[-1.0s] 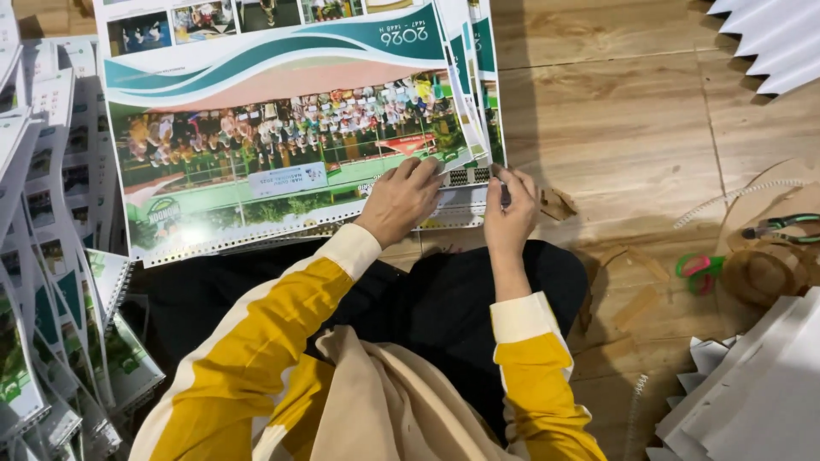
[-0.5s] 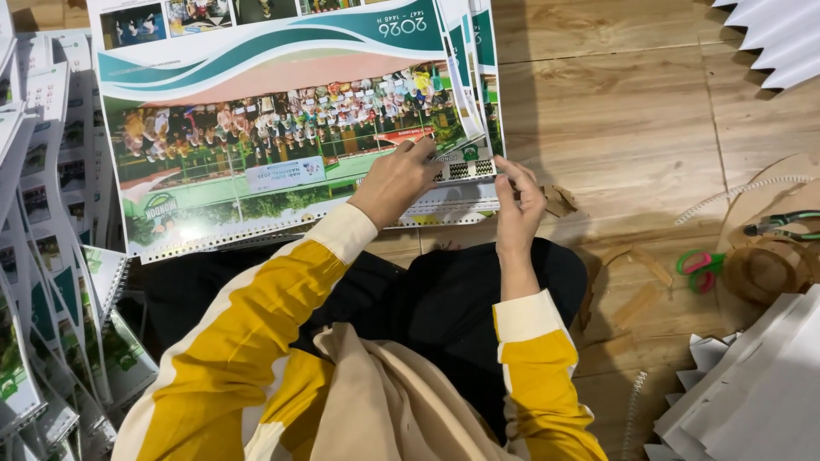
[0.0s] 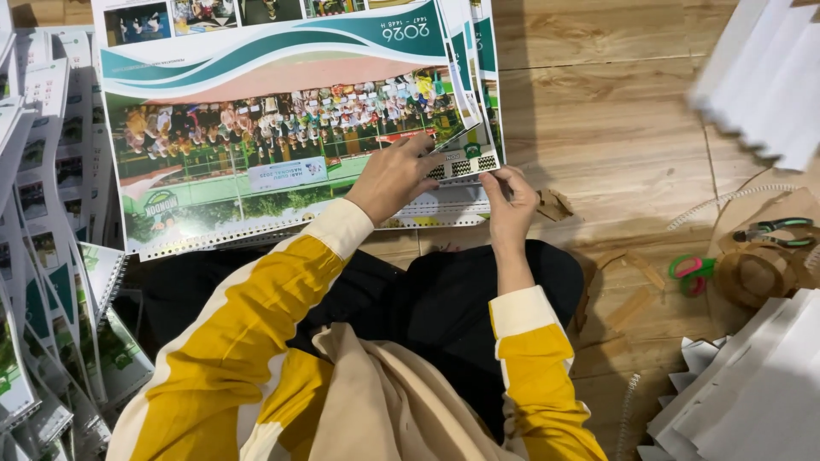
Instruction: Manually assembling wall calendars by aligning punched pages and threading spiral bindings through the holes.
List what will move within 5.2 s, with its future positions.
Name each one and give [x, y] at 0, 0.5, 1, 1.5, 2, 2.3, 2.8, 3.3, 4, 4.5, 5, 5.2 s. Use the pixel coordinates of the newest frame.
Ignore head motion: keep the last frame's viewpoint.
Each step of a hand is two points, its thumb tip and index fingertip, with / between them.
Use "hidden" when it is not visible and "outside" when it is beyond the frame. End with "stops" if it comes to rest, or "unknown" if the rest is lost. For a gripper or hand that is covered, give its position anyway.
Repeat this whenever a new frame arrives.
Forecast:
set of punched 2026 calendar pages: [282, 90] [277, 92] [278, 87] [244, 7] [254, 91] [266, 97] [267, 108] [267, 107] [287, 134] [314, 148] [317, 161] [325, 139]
left hand: [434, 185]/[441, 160] [437, 189]/[441, 162] [436, 175]/[441, 155] outside [406, 173]/[413, 170] [423, 199]/[429, 182] [424, 203]/[429, 187] [422, 203]/[430, 189] [432, 293]/[452, 287] [184, 241]/[124, 219] [160, 283]/[169, 291] [187, 217]/[179, 207]
right hand: [484, 172]/[485, 171] [480, 172]/[480, 168] [485, 161]/[487, 171] [482, 166]/[481, 168] [483, 170]/[482, 169] [487, 175]/[483, 163] [494, 170]/[481, 168] [481, 178]/[479, 174] [501, 173]/[467, 190] [497, 219]/[499, 196] [502, 226]/[503, 202] [497, 178]/[507, 156]

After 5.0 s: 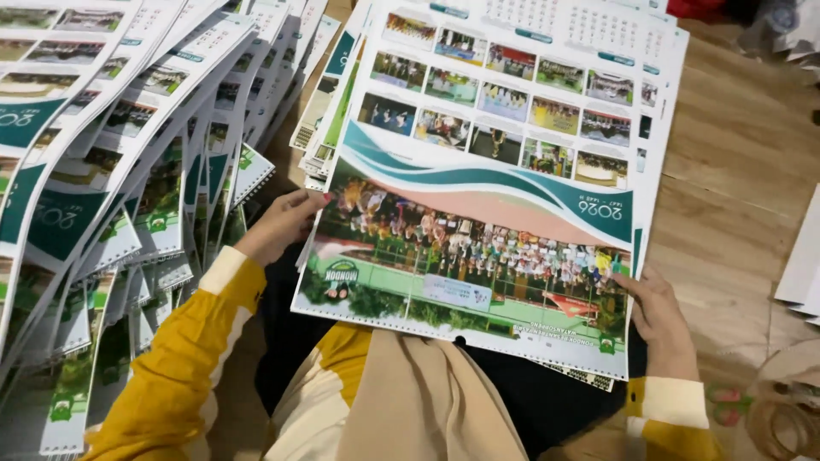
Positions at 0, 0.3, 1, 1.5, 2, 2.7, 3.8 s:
set of punched 2026 calendar pages: [493, 160] [503, 146] [588, 21] [565, 29] [529, 81] [495, 108] [493, 96]
left hand: [327, 200]/[326, 209] [375, 158]/[357, 150] [412, 24]/[395, 8] [387, 33]/[362, 7] [372, 92]/[364, 74] [346, 153]/[330, 120] [334, 187]/[312, 156]
right hand: [611, 275]/[613, 257] [621, 235]/[633, 222] [682, 140]/[711, 140] [639, 156]/[668, 158] [642, 197]/[662, 196] [601, 234]/[626, 222] [595, 245]/[612, 227]

